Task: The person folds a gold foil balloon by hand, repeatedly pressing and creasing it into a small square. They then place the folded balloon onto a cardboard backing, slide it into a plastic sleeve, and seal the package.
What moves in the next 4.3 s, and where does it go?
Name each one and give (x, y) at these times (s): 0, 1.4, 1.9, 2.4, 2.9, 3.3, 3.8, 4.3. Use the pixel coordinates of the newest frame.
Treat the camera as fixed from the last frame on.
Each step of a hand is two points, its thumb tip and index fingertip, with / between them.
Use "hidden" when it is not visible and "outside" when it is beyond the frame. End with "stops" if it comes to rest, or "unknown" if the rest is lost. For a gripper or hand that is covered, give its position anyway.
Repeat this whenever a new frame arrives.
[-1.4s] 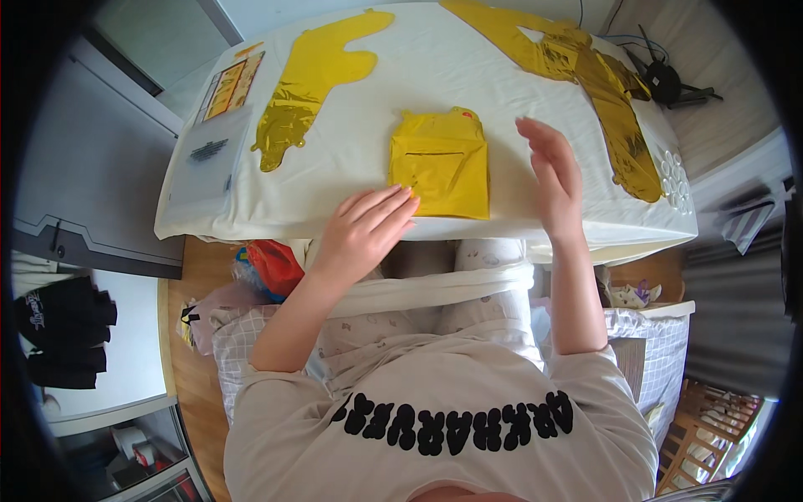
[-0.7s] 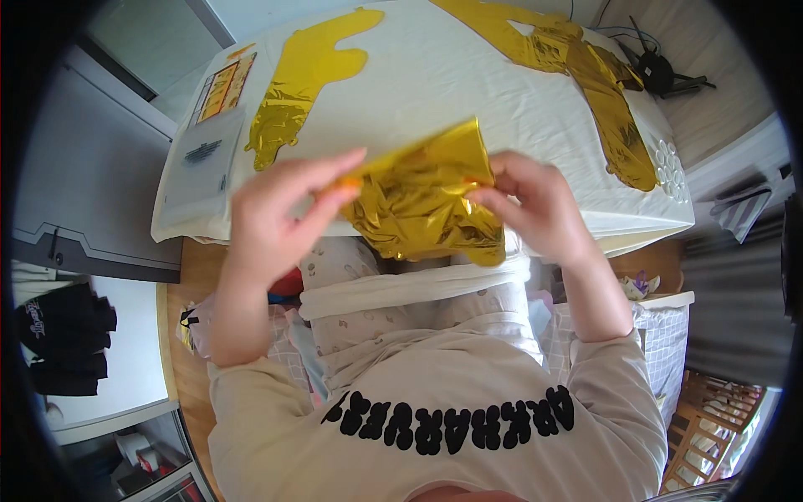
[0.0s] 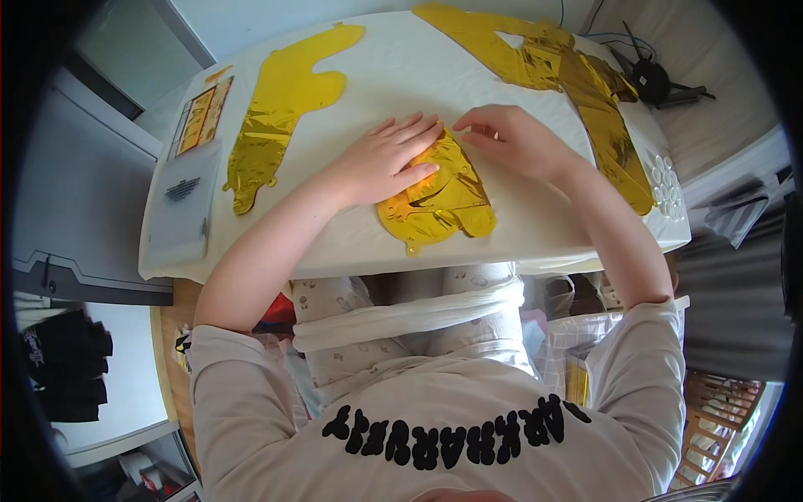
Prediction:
left hand: (433, 169)/(435, 124) (435, 179)/(431, 124) (439, 199)/(432, 127) (434, 201)/(436, 130) stops
right hand: (471, 143)/(464, 129) (456, 147)/(440, 140) (477, 175)/(452, 163) (466, 167)/(454, 157) (468, 171)/(455, 159) (464, 158)/(447, 148) (462, 159)/(447, 150) (475, 179)/(459, 167)

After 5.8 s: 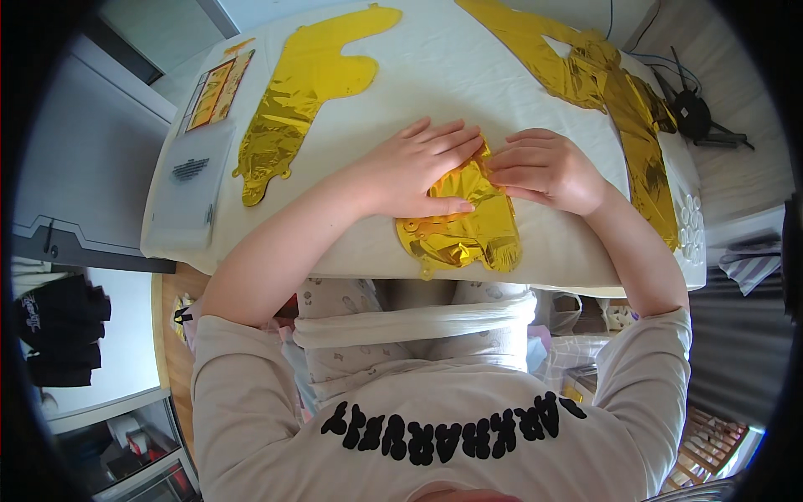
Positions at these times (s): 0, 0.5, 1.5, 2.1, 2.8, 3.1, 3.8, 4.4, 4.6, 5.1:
folded gold foil balloon: (457, 210) (452, 202) (452, 202) (444, 191) (447, 187) (447, 191) (451, 188) (458, 197) stops
left hand: (467, 210)/(475, 139) (460, 208)/(478, 139) (454, 146)/(475, 119) (423, 264)/(428, 221) (390, 184)/(401, 160) (424, 188)/(439, 139) (409, 204)/(435, 167) (455, 201)/(463, 148) (448, 204)/(464, 157) (446, 202)/(465, 155)
right hand: (507, 191)/(499, 179) (502, 197)/(500, 181) (501, 196)/(486, 181) (509, 186)/(492, 182) (501, 183)/(492, 175) (499, 187)/(492, 180) (479, 166)/(478, 156) (473, 171)/(477, 158) (482, 154)/(481, 152) (499, 200)/(500, 198)

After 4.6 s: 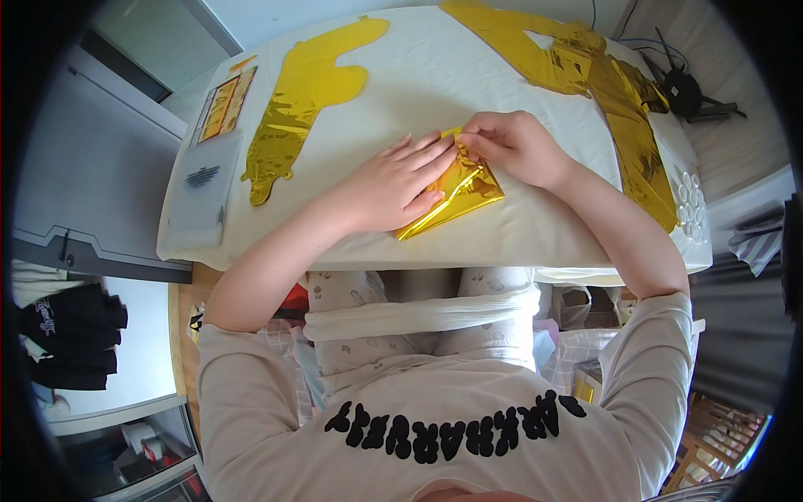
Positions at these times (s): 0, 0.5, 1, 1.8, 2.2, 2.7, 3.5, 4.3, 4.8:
folded gold foil balloon: (452, 187) (446, 187) (442, 193) (445, 170) (441, 169) (446, 167) (435, 172) stops
left hand: (440, 195)/(453, 150) (438, 193)/(453, 149) (457, 165)/(483, 130) (438, 147)/(428, 112) (438, 146)/(427, 111) (440, 146)/(428, 110) (431, 198)/(428, 129) unknown
right hand: (468, 146)/(468, 144) (486, 187)/(487, 185) (484, 184)/(489, 183) (468, 208)/(449, 196) (459, 198)/(435, 189) (468, 203)/(452, 196) (442, 158)/(428, 127) (455, 198)/(442, 185) (472, 209)/(457, 198)

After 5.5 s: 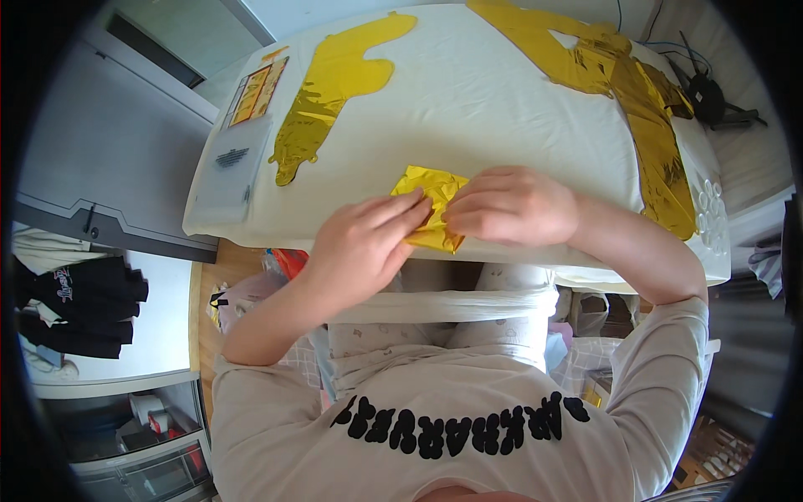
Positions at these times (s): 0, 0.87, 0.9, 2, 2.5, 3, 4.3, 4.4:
folded gold foil balloon: (433, 208) (479, 160) (479, 161) (463, 161) (464, 161) (466, 162) (471, 168) (472, 168)
left hand: (407, 241)/(425, 201) (484, 184)/(466, 111) (484, 186)/(466, 113) (439, 205)/(416, 123) (440, 203)/(437, 134) (447, 199)/(441, 122) (491, 148)/(505, 122) (494, 142)/(504, 123)
right hand: (472, 241)/(459, 229) (493, 144)/(497, 98) (493, 146)/(496, 99) unknown

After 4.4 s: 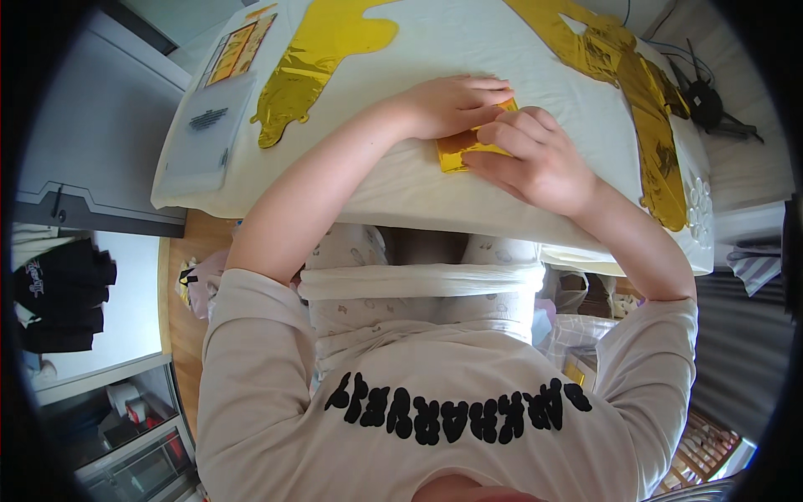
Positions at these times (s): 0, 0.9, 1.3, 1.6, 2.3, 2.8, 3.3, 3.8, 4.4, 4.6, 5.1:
folded gold foil balloon: (476, 138) (489, 139) (491, 138) (502, 139) (494, 135) (494, 136) (495, 136) (493, 141) stops
left hand: (500, 113)/(507, 95) (513, 112)/(520, 98) (515, 117)/(519, 96) (516, 118)/(520, 97) (512, 115)/(518, 95) (510, 116)/(516, 96) (510, 119)/(516, 97) (508, 155)/(519, 94) (504, 160)/(519, 95) (505, 156)/(518, 95) (500, 166)/(519, 95)
right hand: (483, 180)/(478, 170) (466, 174)/(471, 168) (474, 171)/(476, 163) (461, 196)/(461, 184) (466, 170)/(474, 163) (469, 165)/(473, 165) (468, 165)/(477, 163) (441, 213)/(456, 185) (522, 186)/(525, 175) (522, 180)/(522, 171) (513, 187)/(516, 173)

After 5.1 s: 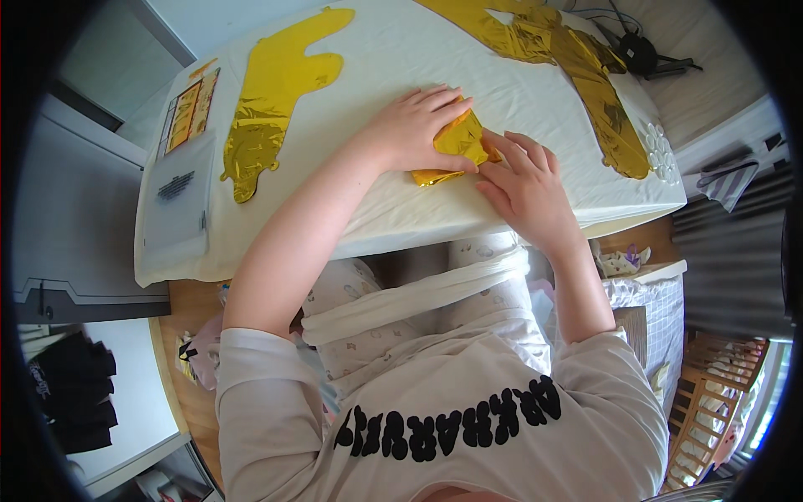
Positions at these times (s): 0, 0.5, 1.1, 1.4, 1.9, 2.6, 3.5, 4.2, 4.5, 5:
folded gold foil balloon: (454, 148) (456, 147) (454, 147) (454, 148) (448, 153) (430, 154) (421, 152) (425, 154) (428, 152) (430, 175)
right hand: (485, 184)/(484, 170) (499, 191)/(502, 168) (501, 186)/(497, 160) (511, 177)/(502, 154) (441, 122)/(426, 95) (426, 137)/(407, 96) (434, 194)/(410, 110) (436, 202)/(411, 113) (437, 202)/(433, 107) (452, 231)/(451, 153)

